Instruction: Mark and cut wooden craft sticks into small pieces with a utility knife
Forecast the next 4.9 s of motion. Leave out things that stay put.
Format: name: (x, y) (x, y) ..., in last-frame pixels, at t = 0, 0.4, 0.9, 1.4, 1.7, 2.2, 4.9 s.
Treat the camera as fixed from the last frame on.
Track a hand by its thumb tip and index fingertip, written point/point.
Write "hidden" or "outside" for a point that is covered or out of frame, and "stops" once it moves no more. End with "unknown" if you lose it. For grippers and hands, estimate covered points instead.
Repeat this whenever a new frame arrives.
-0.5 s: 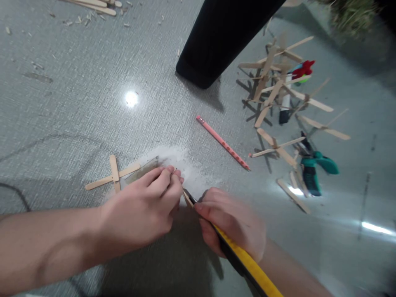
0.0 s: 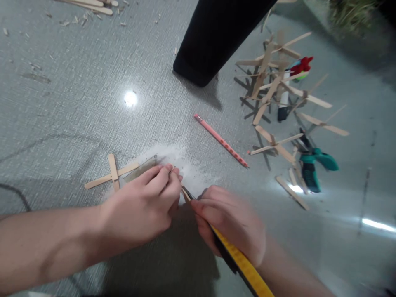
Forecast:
right hand: (198, 217)/(197, 232) (200, 217)/(209, 252) (201, 220)/(191, 224) (202, 215)/(192, 206) stops

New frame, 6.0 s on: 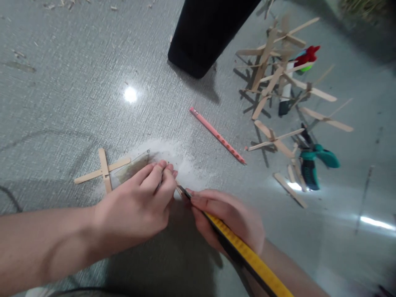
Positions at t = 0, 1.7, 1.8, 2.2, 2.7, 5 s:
wooden craft stick: (179, 189) (179, 188) (179, 188) (178, 189) (178, 189) (176, 173)
left hand: (166, 195)/(177, 176) (166, 192)/(177, 176) (167, 192)/(177, 176) (170, 186)/(174, 175) (170, 187)/(170, 180) (173, 190)/(170, 185)

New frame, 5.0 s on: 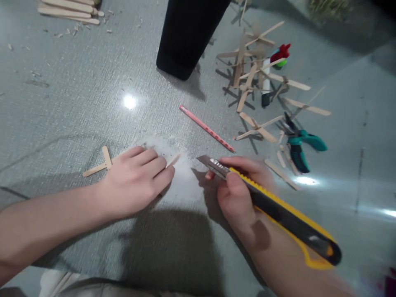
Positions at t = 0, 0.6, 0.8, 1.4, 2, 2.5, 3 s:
yellow and black utility knife: hidden (281, 203) (266, 203) (232, 212) (230, 211) (221, 224) (218, 225)
wooden craft stick: (171, 163) (175, 180) (178, 178) (172, 175) stops
left hand: (170, 177)/(167, 174) (170, 166)/(173, 167) (163, 163)/(170, 167) (165, 166)/(168, 170) (167, 165)/(168, 171) (163, 164)/(168, 172) (163, 163)/(169, 174)

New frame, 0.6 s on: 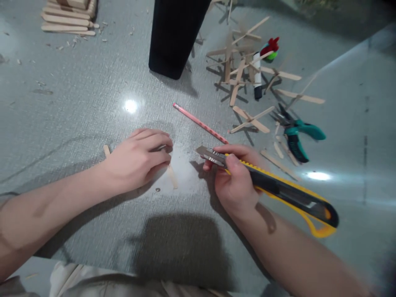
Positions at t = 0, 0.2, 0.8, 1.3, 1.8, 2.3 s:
yellow and black utility knife: (270, 186) (255, 188) (223, 198) (221, 197) (214, 210) (211, 212)
right hand: (227, 156)/(214, 152) (206, 165)/(199, 161) (185, 179)/(177, 174) (184, 178)/(175, 173) (181, 181)/(171, 178) (178, 185)/(171, 184)

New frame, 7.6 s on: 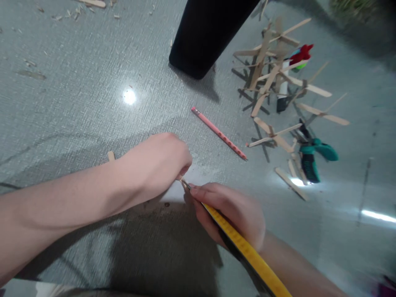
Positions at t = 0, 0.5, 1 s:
right hand: (196, 204)/(189, 198) (198, 206)/(192, 201) (203, 208)/(196, 203)

